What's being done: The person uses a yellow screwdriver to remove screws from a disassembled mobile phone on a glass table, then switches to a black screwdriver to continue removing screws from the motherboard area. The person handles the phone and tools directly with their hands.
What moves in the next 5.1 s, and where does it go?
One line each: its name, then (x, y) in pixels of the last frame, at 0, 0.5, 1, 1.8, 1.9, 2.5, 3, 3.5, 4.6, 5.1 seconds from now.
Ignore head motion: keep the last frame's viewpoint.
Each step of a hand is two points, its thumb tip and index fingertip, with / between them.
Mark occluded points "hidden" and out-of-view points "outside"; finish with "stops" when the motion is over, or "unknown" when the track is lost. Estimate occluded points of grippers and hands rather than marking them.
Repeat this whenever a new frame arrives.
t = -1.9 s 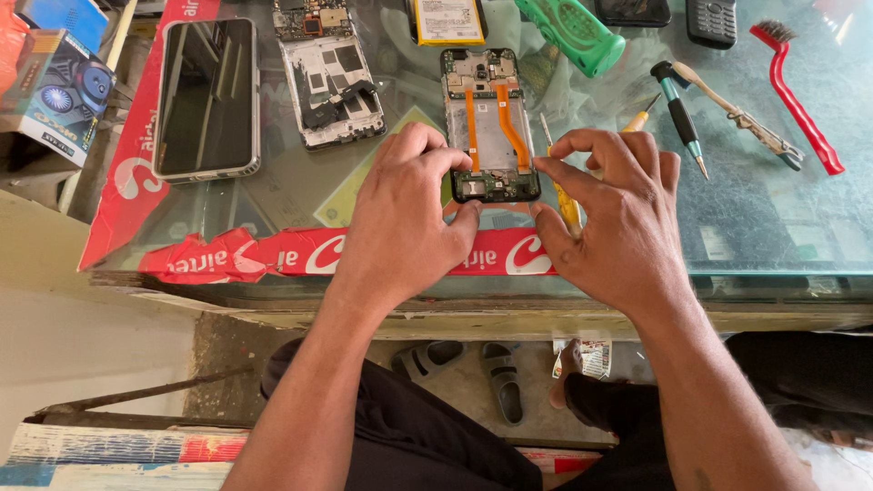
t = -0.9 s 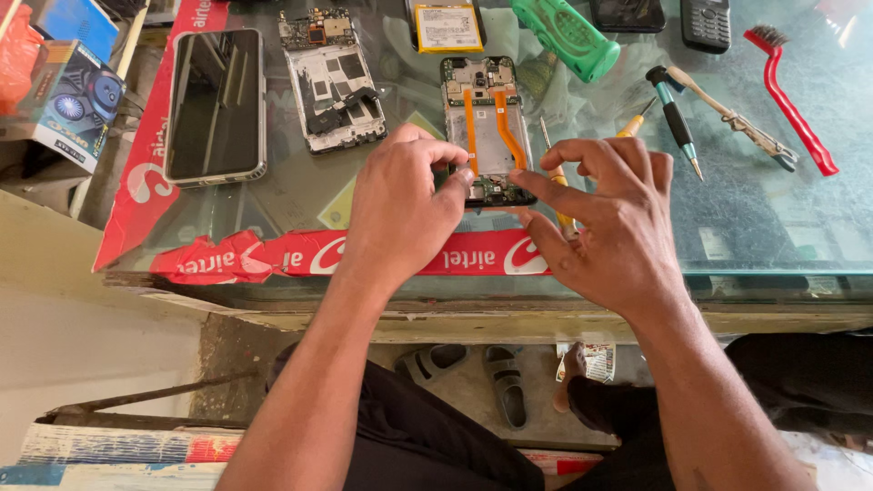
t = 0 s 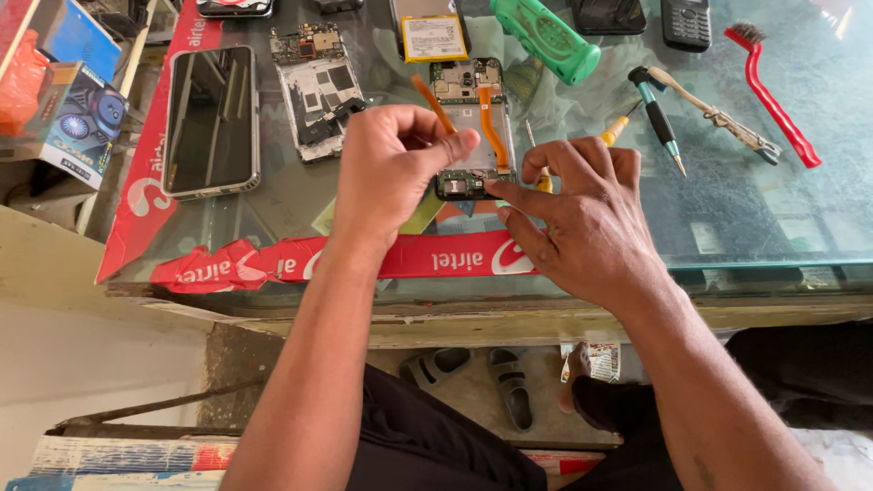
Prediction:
narrow straight orange flex cable: (438, 110) (371, 137) hidden hidden hidden (407, 115) stops
wide bent orange flex cable: (490, 131) (490, 131) (490, 131) (521, 113) (447, 91) (365, 160) stops
left hand: (478, 134)/(459, 143) (396, 176)/(372, 142) (487, 131)/(459, 135) (524, 107)/(513, 112) (464, 97)/(435, 64) (385, 146)/(367, 119) (457, 208)/(464, 179) (456, 206)/(457, 183) (461, 201)/(478, 172) (461, 204)/(477, 172)
right hand: (506, 221)/(494, 192) (513, 224)/(497, 191) (509, 222)/(491, 190) (507, 224)/(489, 193) (509, 223)/(490, 191) (520, 216)/(516, 178) (535, 216)/(529, 171) (517, 215)/(514, 171) (518, 210)/(514, 171) (520, 213)/(508, 184)

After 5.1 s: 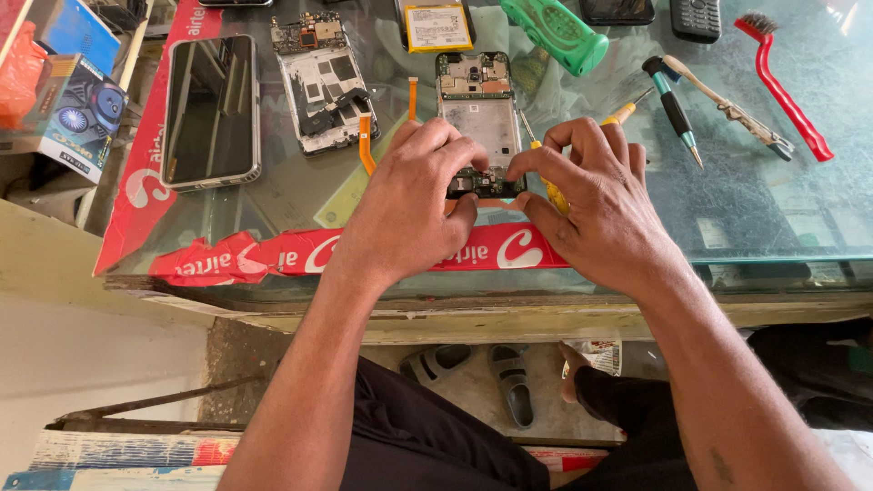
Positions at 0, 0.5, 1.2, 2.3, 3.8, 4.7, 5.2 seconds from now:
black and teal screwdriver: (674, 110) (674, 110) (674, 110) (674, 110) (674, 110) (674, 110) (643, 86)
opened phone with green circuit board: (479, 125) (479, 125) (478, 125) (479, 124) (478, 125) (499, 150) (496, 153)
left hand: (465, 198)/(481, 165) (465, 197)/(478, 174) (466, 196)/(479, 174) (485, 211)/(492, 186) (446, 131)/(462, 125) (509, 155)/(534, 129) (514, 152)/(535, 132)
right hand: (524, 208)/(513, 178) (523, 209)/(514, 186) (513, 195)/(516, 172) (543, 215)/(524, 184) (753, 135)/(783, 106) (753, 169)/(754, 170) (729, 141)/(742, 124)

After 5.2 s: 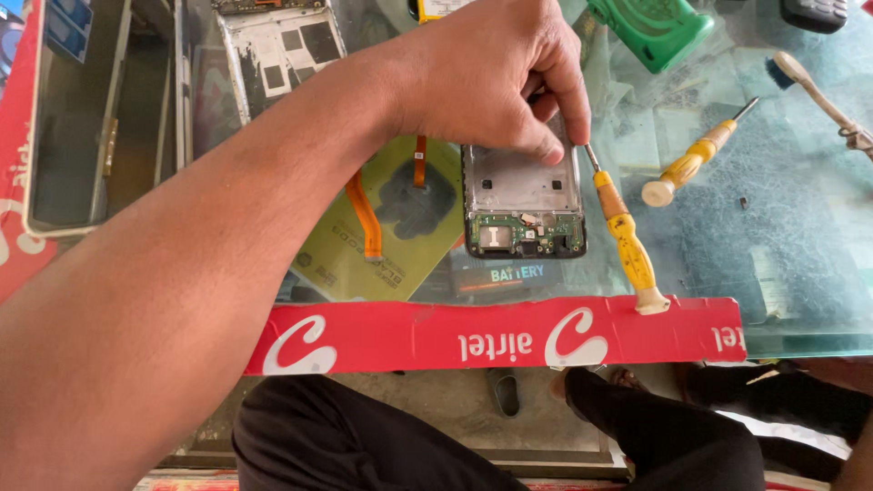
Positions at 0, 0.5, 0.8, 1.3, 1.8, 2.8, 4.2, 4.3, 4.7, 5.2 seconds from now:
black and teal screwdriver: (757, 104) (722, 62) (719, 125) (699, 196) (691, 209) stops
left hand: (545, 159)/(574, 136) (541, 139)/(552, 116) (562, 143)/(576, 109) (561, 146)/(563, 118) (562, 147)/(562, 121) (562, 145)/(563, 121) (498, 223)/(562, 118) (486, 221)/(555, 116) (483, 222)/(555, 116) (494, 229)/(555, 118)
right hand: (799, 153)/(814, 132) (718, 63)/(668, 68) (697, 146)/(666, 135) (643, 224)/(648, 190) (626, 226)/(638, 192) (619, 236)/(634, 203) (626, 233)/(644, 192) stops

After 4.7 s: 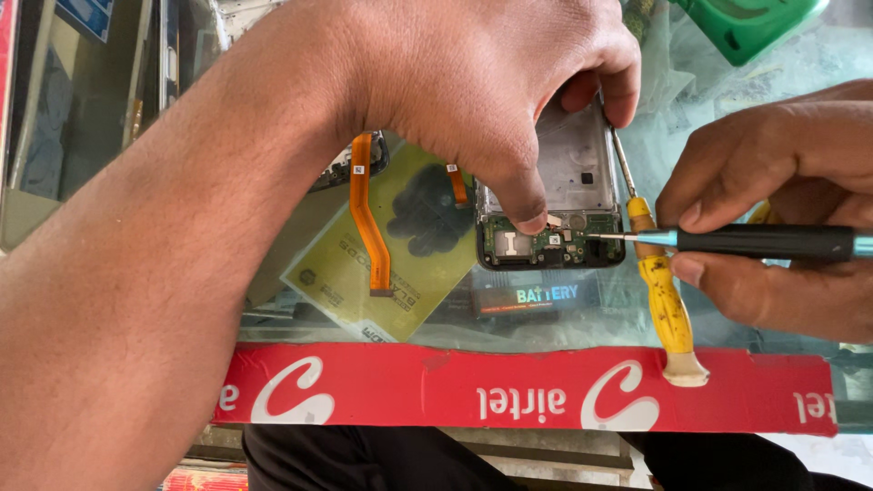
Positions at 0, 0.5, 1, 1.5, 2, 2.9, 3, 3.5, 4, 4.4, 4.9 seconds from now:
black and teal screwdriver: (768, 241) (766, 240) (756, 247) (754, 236) (763, 237) (765, 223) (768, 232) (759, 241) (761, 234) (760, 226) (752, 246)
left hand: (510, 232)/(599, 111) (522, 240)/(599, 113) (518, 250)/(598, 115) stops
right hand: (672, 256)/(700, 213) (677, 254)/(699, 211) (661, 255)/(691, 222) (662, 250)/(691, 213) (663, 246)/(689, 210) (671, 238)/(702, 202) (672, 246)/(698, 209) (663, 251)/(694, 216) (668, 252)/(697, 214) (666, 238)/(694, 203) (663, 261)/(689, 221)

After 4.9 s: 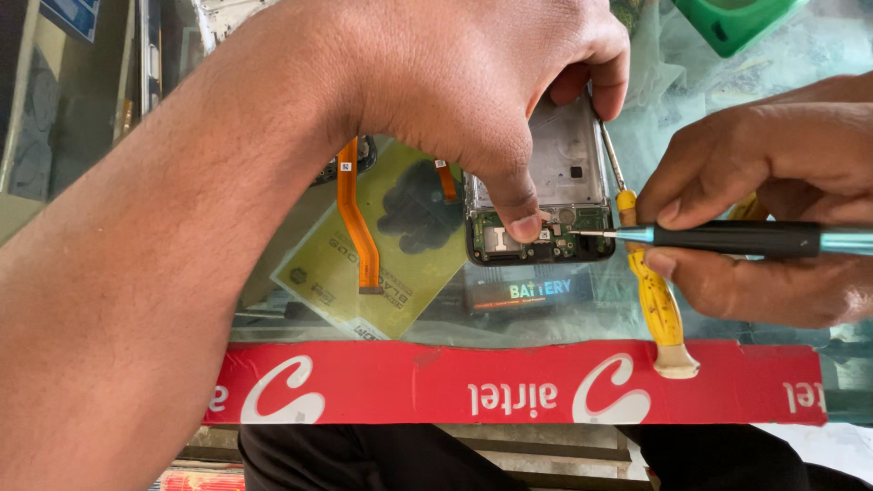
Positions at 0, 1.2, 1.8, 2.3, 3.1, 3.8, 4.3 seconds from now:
black and teal screwdriver: (742, 239) (739, 247) (749, 244) (748, 240) (769, 216) (745, 244) (745, 236)
right hand: (655, 255)/(680, 214) (673, 245)/(705, 220) (676, 253)/(702, 211) (664, 250)/(689, 210) (657, 214)/(690, 167) (661, 257)/(683, 217) (660, 251)/(690, 214)

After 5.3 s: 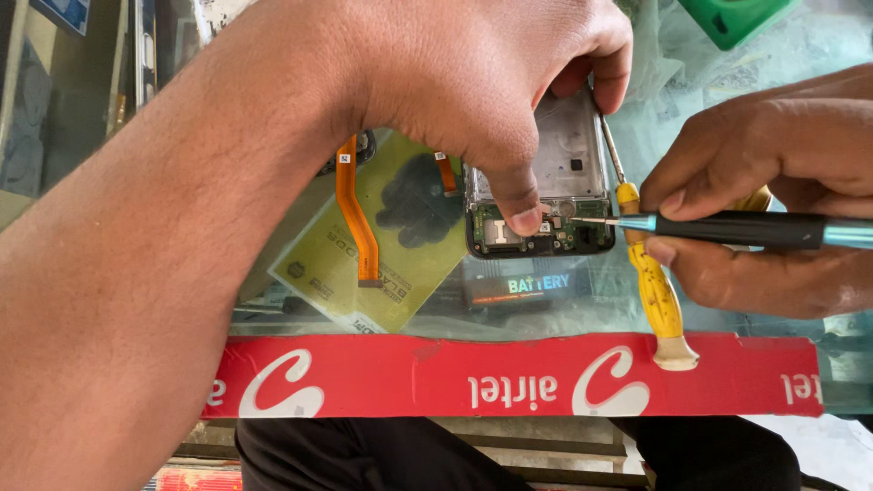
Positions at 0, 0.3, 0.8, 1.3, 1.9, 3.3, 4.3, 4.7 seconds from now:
black and teal screwdriver: (745, 229) (733, 222) (785, 175) (741, 160) (736, 164) (738, 211) (734, 203) (730, 199)
opened phone with green circuit board: (539, 143) (538, 141) (539, 143) (532, 137) (520, 115) stops
large yellow screwdriver: (642, 250) (642, 250) (642, 250) (638, 246) (630, 243) (634, 248) (627, 250) (615, 248)
left hand: (513, 239)/(593, 101) (510, 238)/(585, 102) (505, 238)/(582, 106) (503, 230)/(577, 100) (505, 200)/(570, 66) (510, 206)/(577, 66) (508, 205)/(571, 74) (515, 200)/(579, 65)
right hand: (652, 244)/(679, 199) (658, 233)/(681, 193) (692, 187)/(712, 137) (639, 222)/(626, 144) (651, 193)/(646, 157) (647, 235)/(658, 198) (634, 242)/(643, 203) (629, 230)/(653, 193)

